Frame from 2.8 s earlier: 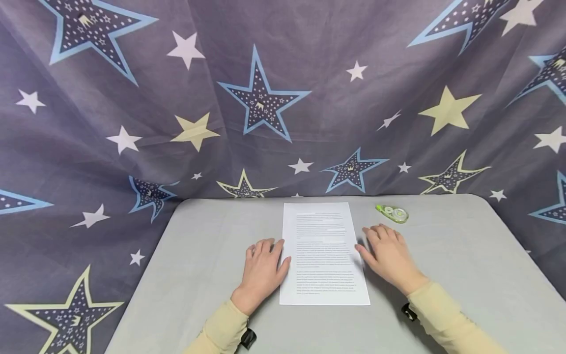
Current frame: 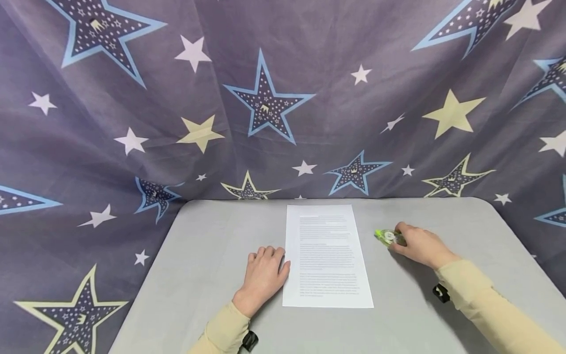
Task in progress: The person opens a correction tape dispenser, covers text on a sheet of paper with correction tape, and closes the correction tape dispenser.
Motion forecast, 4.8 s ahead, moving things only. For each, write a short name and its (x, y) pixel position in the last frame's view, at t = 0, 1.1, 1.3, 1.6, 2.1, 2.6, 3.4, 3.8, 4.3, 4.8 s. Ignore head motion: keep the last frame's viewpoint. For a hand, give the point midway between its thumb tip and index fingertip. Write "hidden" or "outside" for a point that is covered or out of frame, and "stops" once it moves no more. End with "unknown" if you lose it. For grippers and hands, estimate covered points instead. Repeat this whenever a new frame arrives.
green correction tape dispenser: (389, 237) (368, 246) (366, 246) (363, 246) (358, 246) (349, 246) (342, 245) stops
left hand: (279, 256) (278, 258) (279, 258) (279, 257) (283, 257) (301, 253) (323, 249) (324, 251) (328, 252) (321, 256)
right hand: (384, 239) (362, 245) (360, 248) (359, 250) (352, 247) (344, 248) (335, 247) stops

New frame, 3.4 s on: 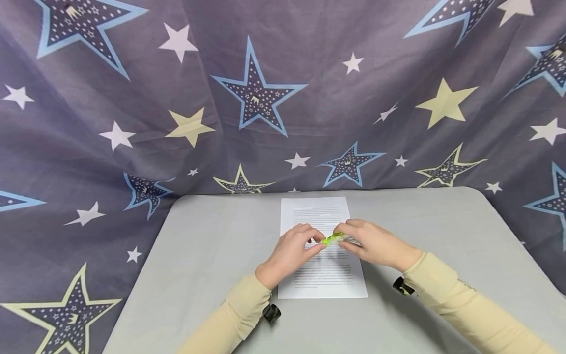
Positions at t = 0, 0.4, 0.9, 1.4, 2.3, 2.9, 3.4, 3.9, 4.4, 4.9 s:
green correction tape dispenser: (335, 238) (337, 237) (335, 238) (335, 240) (344, 236) (348, 235) (349, 235) (350, 236) (345, 237) (336, 235)
left hand: (317, 243) (318, 244) (322, 246) (315, 249) (292, 249) (285, 245) (281, 244) (282, 245) (287, 249) (291, 248)
right hand: (329, 241) (328, 239) (324, 241) (325, 242) (334, 237) (338, 236) (340, 236) (341, 237) (337, 239) (329, 237)

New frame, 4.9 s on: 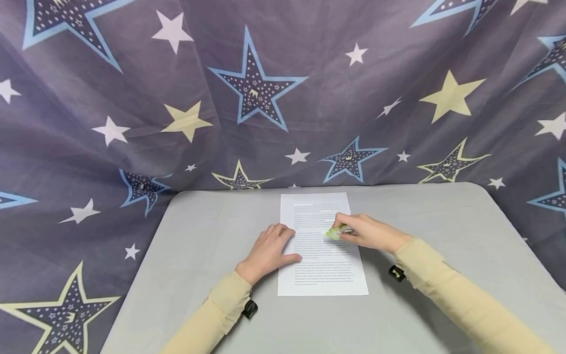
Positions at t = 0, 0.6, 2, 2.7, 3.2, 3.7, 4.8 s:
green correction tape dispenser: (337, 232) (326, 226) (312, 235) (313, 236) (313, 236) (314, 236) (323, 236)
right hand: (329, 234) (319, 228) (306, 238) (309, 237) (309, 237) (308, 236) (317, 236)

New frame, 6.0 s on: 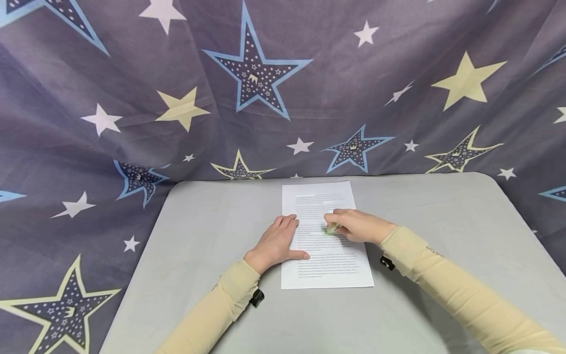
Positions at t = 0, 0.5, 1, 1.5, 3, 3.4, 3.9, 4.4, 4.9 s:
green correction tape dispenser: (333, 229) (334, 229) (335, 229) (335, 229) (349, 236) (346, 241) (340, 247) stops
right hand: (327, 229) (329, 229) (329, 230) (328, 229) (341, 236) (338, 242) (332, 248) stops

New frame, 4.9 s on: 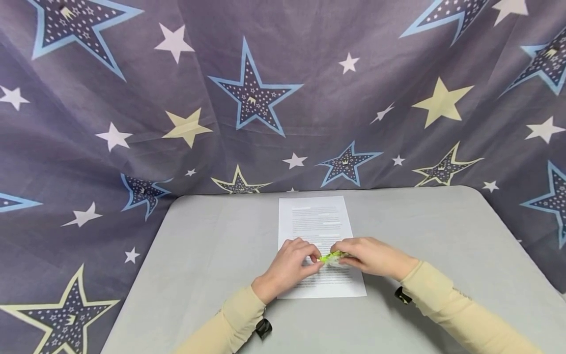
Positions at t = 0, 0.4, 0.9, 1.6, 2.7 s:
green correction tape dispenser: (333, 257) (333, 256) (341, 254) (370, 223) (382, 208)
left hand: (313, 261) (314, 259) (307, 257) (286, 259) (282, 258)
right hand: (328, 257) (327, 254) (331, 256) (360, 227) (372, 209)

